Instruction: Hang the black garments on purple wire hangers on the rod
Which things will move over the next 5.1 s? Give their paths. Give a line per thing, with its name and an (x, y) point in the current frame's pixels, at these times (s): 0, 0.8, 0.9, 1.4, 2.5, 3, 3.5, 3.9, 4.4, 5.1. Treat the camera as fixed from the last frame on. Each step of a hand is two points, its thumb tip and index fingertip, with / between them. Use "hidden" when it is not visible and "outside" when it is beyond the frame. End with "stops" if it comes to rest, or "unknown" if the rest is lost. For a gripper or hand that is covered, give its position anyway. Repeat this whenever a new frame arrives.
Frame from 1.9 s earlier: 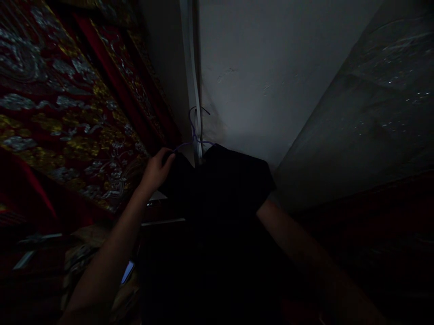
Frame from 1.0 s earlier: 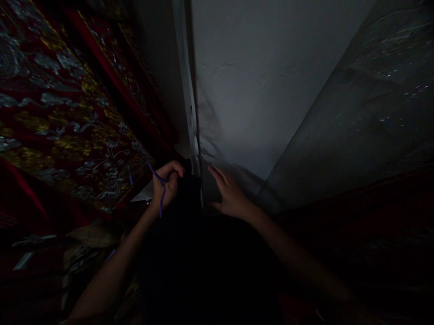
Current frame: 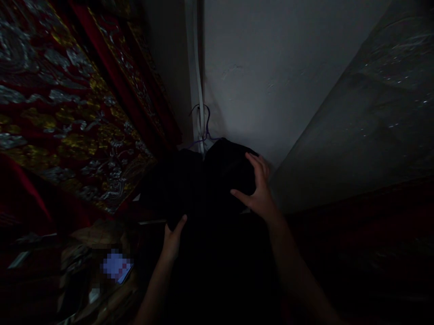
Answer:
black garment: (205, 209) (193, 212) (193, 213) (194, 213) (199, 204) (201, 215) (201, 212) (205, 246) (214, 231) (209, 231)
left hand: (186, 216)/(177, 210) (195, 231)/(199, 233) (194, 231)/(198, 234) (190, 231)/(193, 234) (210, 215)/(210, 217) (191, 160)/(193, 161) (169, 196)/(173, 202) (197, 200)/(199, 202) (201, 234)/(206, 224) (174, 167)/(180, 155)
right hand: (231, 187)/(243, 161) (204, 223)/(203, 227) (204, 222)/(204, 229) (201, 232)/(201, 232) (214, 162)/(212, 168) (208, 176)/(208, 181) (216, 203)/(216, 210) (204, 217)/(204, 203) (217, 170)/(212, 166) (226, 182)/(222, 183)

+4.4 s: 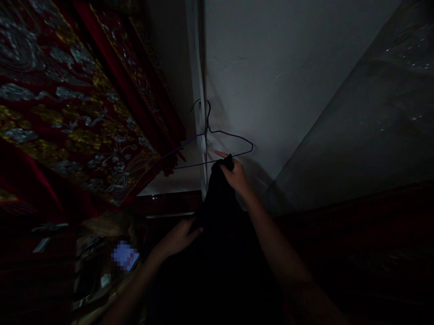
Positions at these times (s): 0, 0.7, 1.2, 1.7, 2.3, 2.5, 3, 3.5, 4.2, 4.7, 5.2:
black garment: (216, 226) (210, 225) (221, 214) (217, 210) (214, 226) (205, 227) (200, 226) (210, 204) (206, 198) (203, 200) (206, 205)
purple wire hanger: (207, 134) (211, 135) (207, 136) (206, 135) (193, 168) (185, 192) (169, 172) (203, 131) (201, 135) stops
left hand: (203, 228)/(208, 219) (176, 162)/(182, 150) (166, 150)/(163, 150) (178, 146)/(177, 148) (195, 170)/(205, 168) (190, 204)/(195, 201) (169, 173)/(169, 177) (196, 199)/(202, 185) (208, 218)/(198, 203) (209, 221)/(209, 219) (200, 181)/(198, 166)
right hand: (219, 166)/(215, 161) (228, 178)/(224, 179) (258, 156)/(259, 161) (264, 145)/(251, 151) (252, 242)/(236, 215) (227, 209)/(218, 200) (231, 175)/(231, 183) (261, 145)/(255, 150) (211, 210)/(214, 216) (205, 189)/(210, 199) (209, 162)/(209, 173)

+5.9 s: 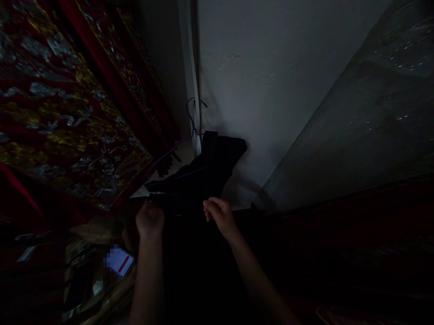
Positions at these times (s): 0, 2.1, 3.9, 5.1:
black garment: (195, 203) (204, 215) (212, 210) (220, 202)
purple wire hanger: (194, 135) (194, 135) (192, 134) (231, 117)
right hand: (204, 201)/(206, 211) (224, 163)/(230, 170) (276, 138)/(254, 146) (289, 149)/(279, 149)

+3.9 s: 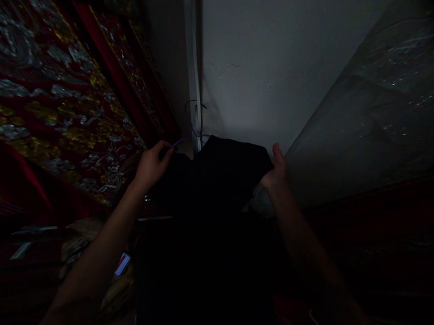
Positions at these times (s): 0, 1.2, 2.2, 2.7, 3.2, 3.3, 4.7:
black garment: (210, 208) (218, 201) (197, 206) (194, 207) (202, 200) (200, 201) (199, 209)
purple wire hanger: (193, 135) (230, 121) (204, 140) stops
left hand: (173, 150)/(173, 149) (160, 184)/(180, 186) (187, 218)/(189, 216) (172, 215)/(169, 212) (200, 217)/(199, 220) (201, 217)/(201, 219) unknown
right hand: (272, 142)/(251, 148) (284, 152)/(275, 152) unknown

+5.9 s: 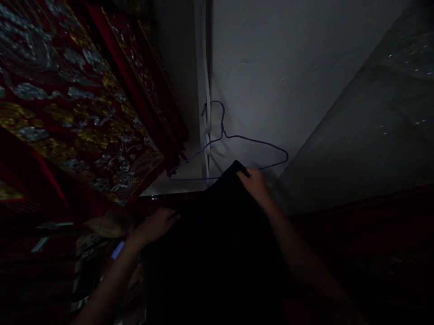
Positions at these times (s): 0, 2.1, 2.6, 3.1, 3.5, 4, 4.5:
black garment: (220, 230) (234, 215) (208, 235) (210, 219) (211, 206) (215, 200) (219, 214)
purple wire hanger: (224, 138) (233, 135) (183, 212) (195, 166) (203, 133) (206, 117) (209, 141)
left hand: (180, 213)/(176, 222) (195, 169)/(201, 161) (190, 217)/(192, 219) unknown

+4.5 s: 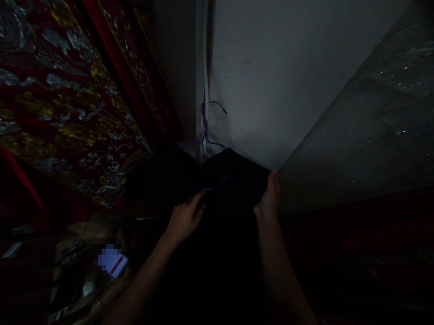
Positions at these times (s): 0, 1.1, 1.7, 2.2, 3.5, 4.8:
black garment: (214, 217) (204, 201) (199, 206) (199, 205) (204, 207) (202, 203)
left hand: (203, 207)/(206, 193) (205, 227)/(203, 216) (192, 224)/(194, 224) (199, 225)/(203, 225) (204, 233)/(206, 231) (216, 218)/(217, 216)
right hand: (273, 172)/(264, 168) (204, 219)/(203, 217) (204, 186)/(205, 195) (205, 181)/(207, 189) (204, 227)/(209, 232) (223, 169)/(217, 177)

